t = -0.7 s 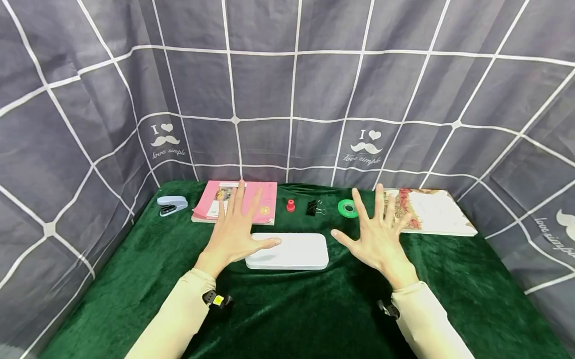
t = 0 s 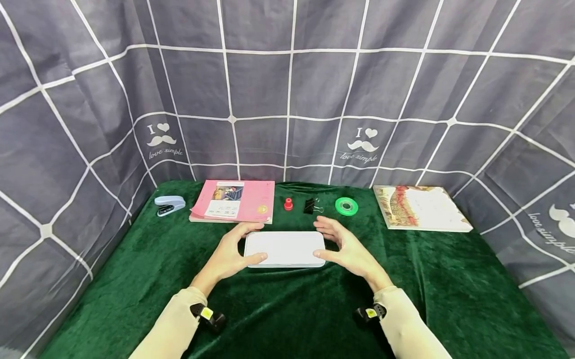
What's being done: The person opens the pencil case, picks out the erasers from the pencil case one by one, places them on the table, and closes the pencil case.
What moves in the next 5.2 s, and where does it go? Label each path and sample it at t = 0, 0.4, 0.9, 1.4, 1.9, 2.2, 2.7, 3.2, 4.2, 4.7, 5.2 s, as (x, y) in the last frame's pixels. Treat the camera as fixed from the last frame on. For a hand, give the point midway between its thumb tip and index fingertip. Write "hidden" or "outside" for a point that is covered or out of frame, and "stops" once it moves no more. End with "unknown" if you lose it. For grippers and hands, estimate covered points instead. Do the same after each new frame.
gray-beige eraser: hidden hidden hidden (313, 239) (312, 241) (312, 241) (348, 221) (389, 248) stops
blue-gray rectangular eraser: hidden hidden hidden (311, 247) (311, 247) (311, 247) (311, 247) (311, 247) (311, 247) (309, 246) (358, 236)
right hand: (319, 234) (315, 248) (316, 242) (326, 222) (313, 240) (313, 242) (354, 222) (391, 249) (327, 234) (314, 245) (361, 238)

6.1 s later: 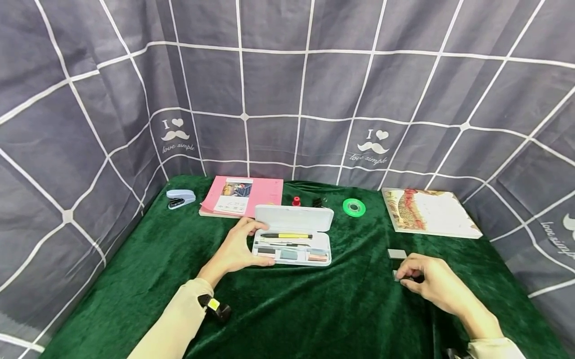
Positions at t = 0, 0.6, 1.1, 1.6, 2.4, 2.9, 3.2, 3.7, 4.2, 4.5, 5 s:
small blue eraser: (317, 251) (317, 251) (317, 251) (316, 253) (359, 232) (362, 249) stops
salmon pink eraser: (317, 257) (317, 257) (317, 257) (317, 257) (317, 257) (317, 257) (317, 257) (317, 257) (315, 257) (314, 257) (351, 241)
right hand: (401, 280) (371, 237) (321, 239) (316, 256) (361, 233) (363, 252) (364, 253) (354, 237) (318, 253) (315, 257) (353, 243)

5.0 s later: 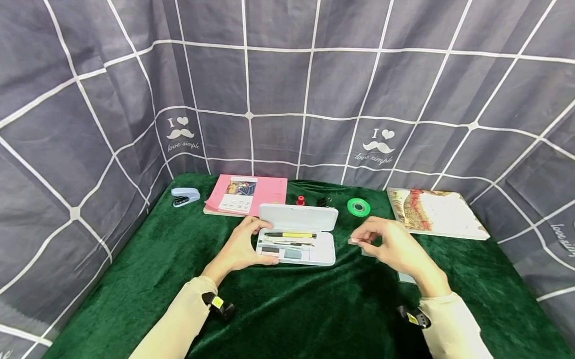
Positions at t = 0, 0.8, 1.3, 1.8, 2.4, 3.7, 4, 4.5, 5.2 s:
salmon pink eraser: (356, 241) (371, 276) stops
teal rounded eraser: (293, 253) (293, 253) (293, 253) (291, 254) (291, 253) (414, 301) (412, 306) stops
right hand: (357, 243) (370, 280) (341, 243) (292, 247) (291, 254) (415, 307) (413, 313) (356, 260) (297, 249)

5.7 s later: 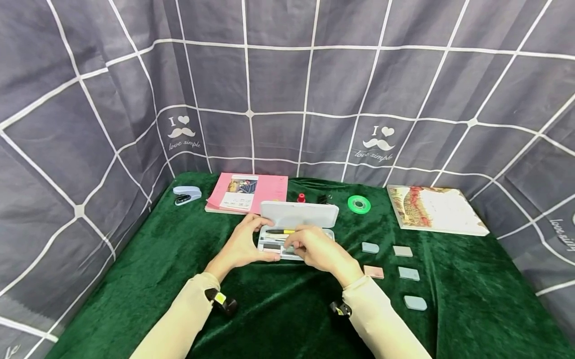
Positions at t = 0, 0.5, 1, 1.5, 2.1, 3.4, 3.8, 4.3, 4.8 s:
pale green-white eraser: (293, 248) (299, 249) (383, 259) (425, 325) stops
black eraser: (272, 246) (272, 246) (272, 246) (272, 246) (272, 246) (270, 245) (296, 230) (372, 244) (380, 285)
right hand: (293, 250) (302, 247) (383, 263) (424, 328) (413, 312) (271, 243) (298, 230) (372, 245) (380, 289)

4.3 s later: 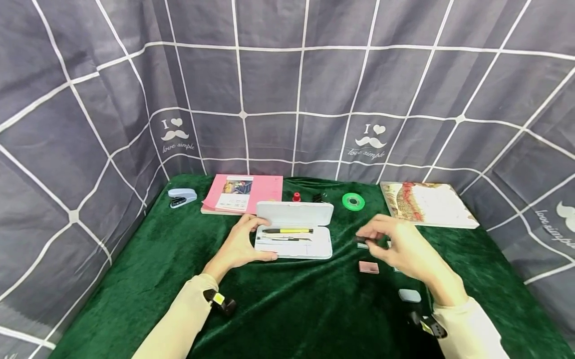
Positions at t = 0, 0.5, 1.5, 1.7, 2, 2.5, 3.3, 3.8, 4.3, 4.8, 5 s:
black eraser: (366, 240) (374, 280) (376, 289) stops
lilac pink eraser: hidden hidden hidden hidden hidden (267, 249) (349, 235) (378, 291) (379, 319) stops
left hand: (277, 241) (276, 241) (276, 241) (276, 242) (276, 242) (276, 242) (276, 239) (275, 239) (275, 239) (267, 227) (267, 220)
right hand: (366, 241) (375, 283) (315, 237) (289, 233) (269, 242) (266, 252) (349, 236) (377, 295) (379, 322) (350, 224) (335, 211)

